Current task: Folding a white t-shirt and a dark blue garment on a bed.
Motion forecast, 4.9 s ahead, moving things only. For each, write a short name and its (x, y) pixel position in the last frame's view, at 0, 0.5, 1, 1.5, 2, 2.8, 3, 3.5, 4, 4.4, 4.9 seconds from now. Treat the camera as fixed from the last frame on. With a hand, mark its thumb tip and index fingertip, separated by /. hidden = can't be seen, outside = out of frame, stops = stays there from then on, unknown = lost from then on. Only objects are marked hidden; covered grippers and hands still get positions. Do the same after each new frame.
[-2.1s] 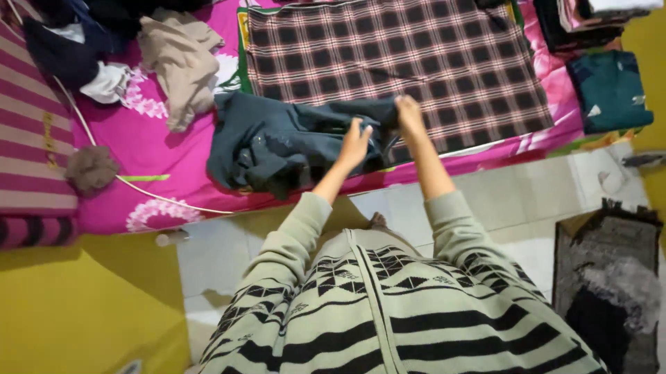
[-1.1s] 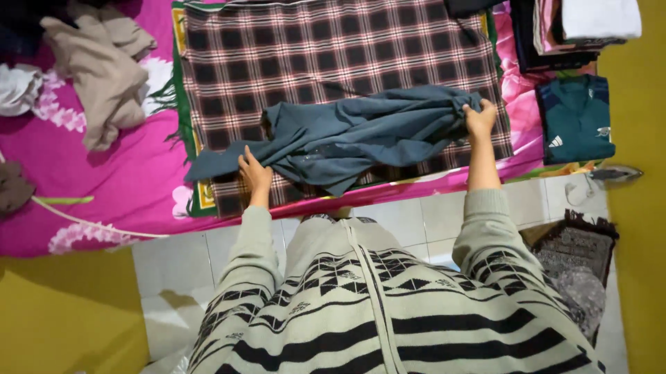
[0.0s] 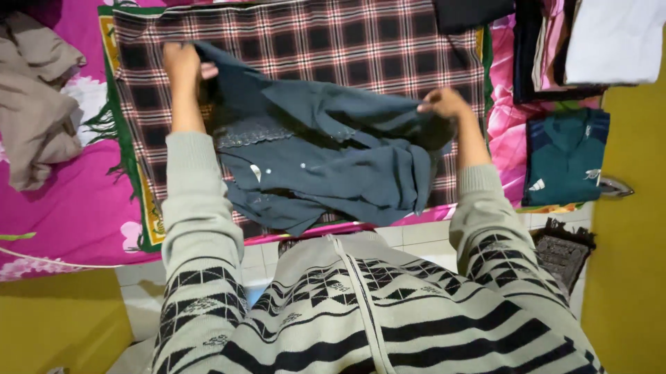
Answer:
dark blue-gray embroidered shirt: (323, 151) (328, 131) (346, 124) (365, 132) (369, 134) (358, 143) (359, 137) (367, 106) (352, 109) (347, 117) (352, 123)
left hand: (190, 43)/(186, 38) (232, 31)/(209, 5) (277, 174)/(245, 175) (295, 211)/(284, 209) (272, 203)/(261, 204) (254, 108)/(243, 110) (233, 96)/(221, 95) (259, 89)/(240, 74) (281, 174)/(255, 165) (279, 192)/(250, 188) (296, 230)/(293, 228)
right hand: (417, 110)/(424, 105) (433, 51)/(440, 37) (435, 164)/(453, 168) (492, 179)/(504, 170) (480, 171)/(489, 161) (477, 68)/(478, 67) (486, 48)/(488, 44) (483, 46)/(491, 32) (452, 132)/(461, 119) (470, 105)/(477, 95) (392, 198)/(403, 175)

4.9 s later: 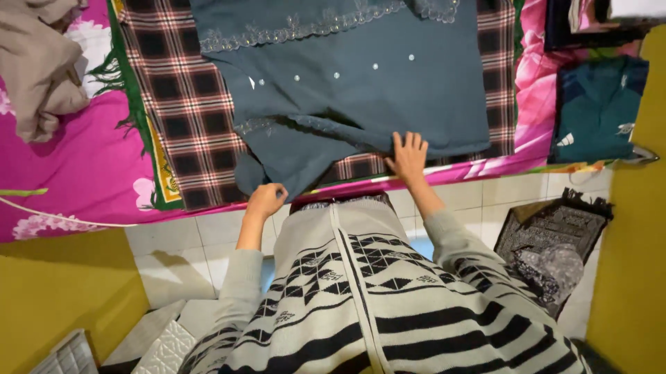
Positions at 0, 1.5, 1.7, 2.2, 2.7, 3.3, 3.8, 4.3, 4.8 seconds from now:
dark blue-gray embroidered shirt: (343, 73) (332, 95) (329, 96) (346, 92) (346, 91) (352, 88) (355, 88) (363, 90) (363, 88)
left hand: (284, 190)/(280, 189) (226, 154)/(204, 146) (233, 149)/(200, 138) (241, 140)/(209, 134) (263, 168)/(252, 169) (269, 175)/(261, 173) (267, 184)/(255, 187) (287, 213)/(284, 208) (250, 198)/(257, 200)
right hand: (385, 158)/(398, 132) (471, 99)/(479, 98) (446, 112)/(464, 94) (493, 85)/(505, 76) (479, 117)/(504, 110) (493, 153)/(506, 151) (491, 152)/(494, 154) (493, 152)/(490, 152) (504, 141)/(517, 135)

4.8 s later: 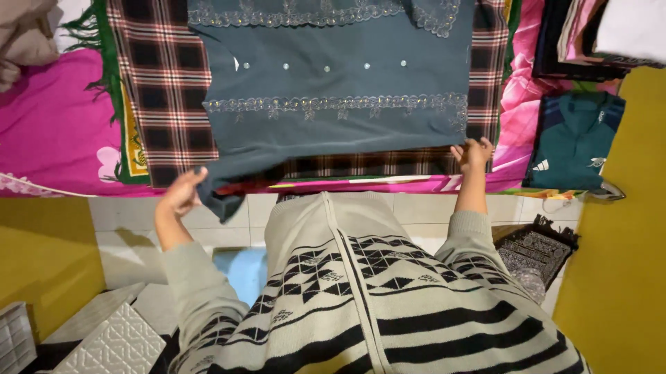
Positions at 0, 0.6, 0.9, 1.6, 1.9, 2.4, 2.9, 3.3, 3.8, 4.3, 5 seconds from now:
dark blue-gray embroidered shirt: (333, 68) (324, 59) (325, 63) (344, 27) (352, 16) (355, 19) (353, 30) (347, 42) (343, 48) (342, 45) (337, 44)
left hand: (205, 167)/(213, 171) (182, 67)/(194, 74) (202, 66)/(203, 73) (238, 71)/(258, 65) (266, 87)/(287, 79) (284, 96)/(300, 92) (272, 93)/(288, 100) (244, 106)/(249, 102) (234, 111)/(236, 108) (220, 120)/(209, 123) (207, 123)/(209, 126)
right hand: (467, 138)/(480, 134) (459, 102)/(457, 98) (450, 96)/(459, 90) (323, 91)/(308, 103) (335, 71)/(314, 74) (336, 82)/(315, 104) (349, 59)/(338, 57) (402, 62)/(404, 63) (395, 107)/(404, 104) (400, 114)/(407, 115) (444, 114)/(444, 114)

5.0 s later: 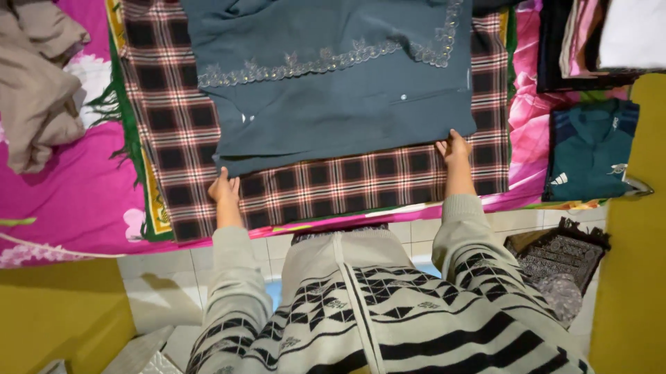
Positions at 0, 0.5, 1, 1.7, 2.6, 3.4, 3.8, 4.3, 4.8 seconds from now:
dark blue-gray embroidered shirt: (338, 75) (331, 82) (331, 83) (331, 96) (324, 116) (324, 119) (323, 123) (319, 143) (323, 146)
left hand: (223, 161)/(225, 164) (220, 165)/(214, 168) (220, 168)/(213, 168) (215, 137)/(197, 127) (206, 65)/(186, 56) (210, 71)/(187, 54) (200, 99)/(176, 69) (204, 155)/(189, 129) (208, 154)/(203, 142)
right hand: (449, 128)/(449, 127) (458, 132)/(475, 130) (455, 141)/(477, 131) (454, 106)/(468, 94) (431, 47)/(430, 37) (445, 45)/(442, 45) (451, 83)/(446, 77) (443, 128)/(440, 117) (404, 111)/(409, 93)

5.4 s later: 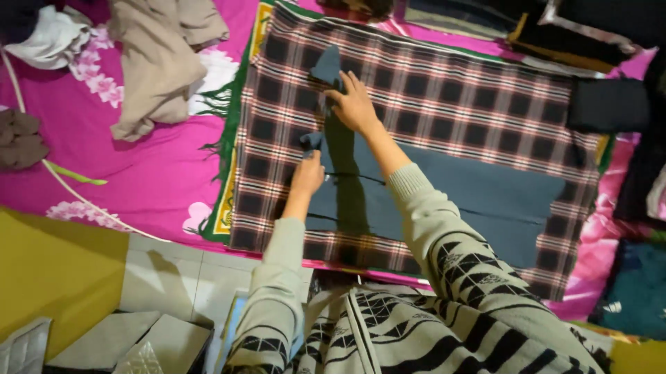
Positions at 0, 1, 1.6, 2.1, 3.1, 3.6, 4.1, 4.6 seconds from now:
dark blue-gray embroidered shirt: (421, 197) (415, 189) (424, 184) (431, 177) (421, 187) (417, 182) (408, 187) (388, 183)
left hand: (323, 166)/(317, 157) (324, 162)/(322, 150) (319, 160)/(324, 149) (316, 161)/(321, 144) (321, 147)/(316, 143) (355, 169)/(357, 151) (364, 179)/(356, 148) (432, 226)/(444, 200)
right hand: (335, 109)/(327, 91) (418, 113)/(427, 99) (383, 256)/(381, 243) (382, 264)/(378, 265) (479, 204)/(479, 200) (454, 198)/(462, 193) (457, 202)/(463, 190) (491, 202)/(517, 212)

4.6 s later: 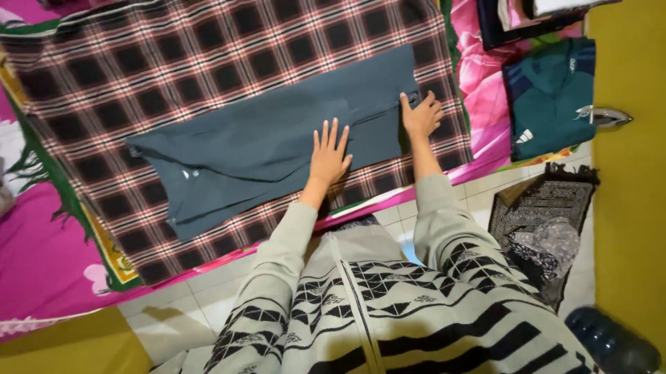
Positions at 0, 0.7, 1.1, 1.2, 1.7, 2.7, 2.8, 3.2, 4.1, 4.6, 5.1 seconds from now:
dark blue-gray embroidered shirt: (286, 140) (283, 147) (286, 151) (286, 152) (284, 146) (284, 141) (284, 141) (276, 145) (263, 150) (263, 154) (266, 162)
left hand: (351, 156)/(346, 125) (200, 166)/(174, 181) (185, 159)/(182, 165) (185, 163)/(180, 169) (202, 167)/(172, 168) (320, 140)/(307, 118) (339, 137)/(330, 117) (354, 106)/(355, 98) (328, 129)/(293, 111) (359, 172)/(338, 137) (356, 185)/(361, 149)
right hand: (400, 96)/(432, 89) (399, 97)/(416, 93) (409, 105)/(423, 94) (411, 108)/(425, 95) (385, 111)/(395, 105) (409, 94)/(430, 98) (404, 97)/(418, 101) (380, 103)/(386, 75) (353, 126)/(369, 100) (353, 129)/(356, 124) (364, 124)/(362, 120)

